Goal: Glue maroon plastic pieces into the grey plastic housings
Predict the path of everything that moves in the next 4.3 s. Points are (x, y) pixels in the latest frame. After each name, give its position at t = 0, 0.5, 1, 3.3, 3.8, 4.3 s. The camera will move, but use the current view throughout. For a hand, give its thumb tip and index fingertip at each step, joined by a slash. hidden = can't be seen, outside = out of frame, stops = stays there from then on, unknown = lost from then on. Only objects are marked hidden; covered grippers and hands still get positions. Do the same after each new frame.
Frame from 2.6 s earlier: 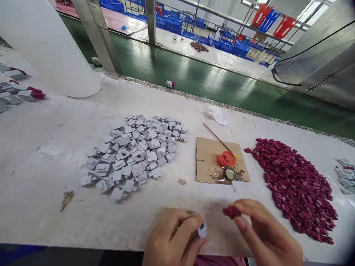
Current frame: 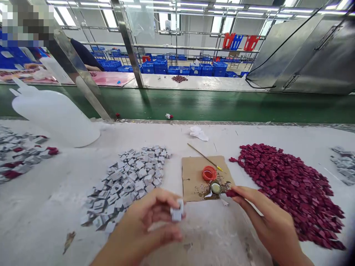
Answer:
grey plastic housing: (177, 211) (201, 255) (198, 254) (166, 116) stops
maroon plastic piece: (231, 194) (224, 184) (223, 260) (170, 117) stops
grey plastic housing: hidden hidden hidden (176, 207) (184, 229) (194, 255)
maroon plastic piece: hidden hidden hidden (248, 216) (228, 185) (240, 196)
left hand: (180, 218)/(178, 211) (198, 259)/(196, 247) (197, 254)/(195, 244) (177, 205)/(184, 204) unknown
right hand: (239, 200)/(232, 190) (226, 191)/(215, 189) (212, 260)/(204, 255) (253, 213)/(247, 200) (222, 191)/(216, 185) (228, 205)/(223, 197)

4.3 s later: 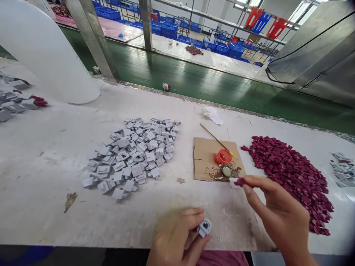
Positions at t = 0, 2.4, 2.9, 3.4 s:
grey plastic housing: (204, 228) (177, 86) stops
maroon plastic piece: (240, 182) (181, 88) stops
grey plastic housing: hidden (201, 128) (201, 173) (201, 226)
maroon plastic piece: hidden hidden (242, 173) (239, 180)
left hand: (204, 234)/(206, 222) (207, 126)/(206, 125) unknown

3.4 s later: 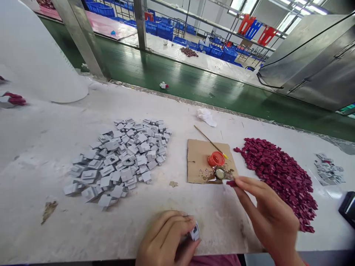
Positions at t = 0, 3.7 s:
grey plastic housing: (194, 231) (162, 85)
maroon plastic piece: (232, 183) (166, 87)
right hand: (238, 194)/(234, 186) (230, 220)/(227, 214)

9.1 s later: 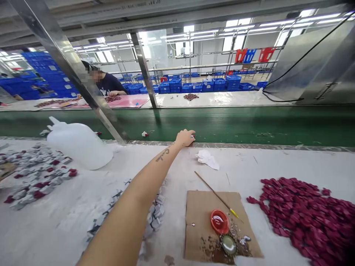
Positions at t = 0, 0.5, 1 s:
left hand: (197, 138)/(195, 133) (169, 183)/(170, 173) (161, 186)/(163, 186)

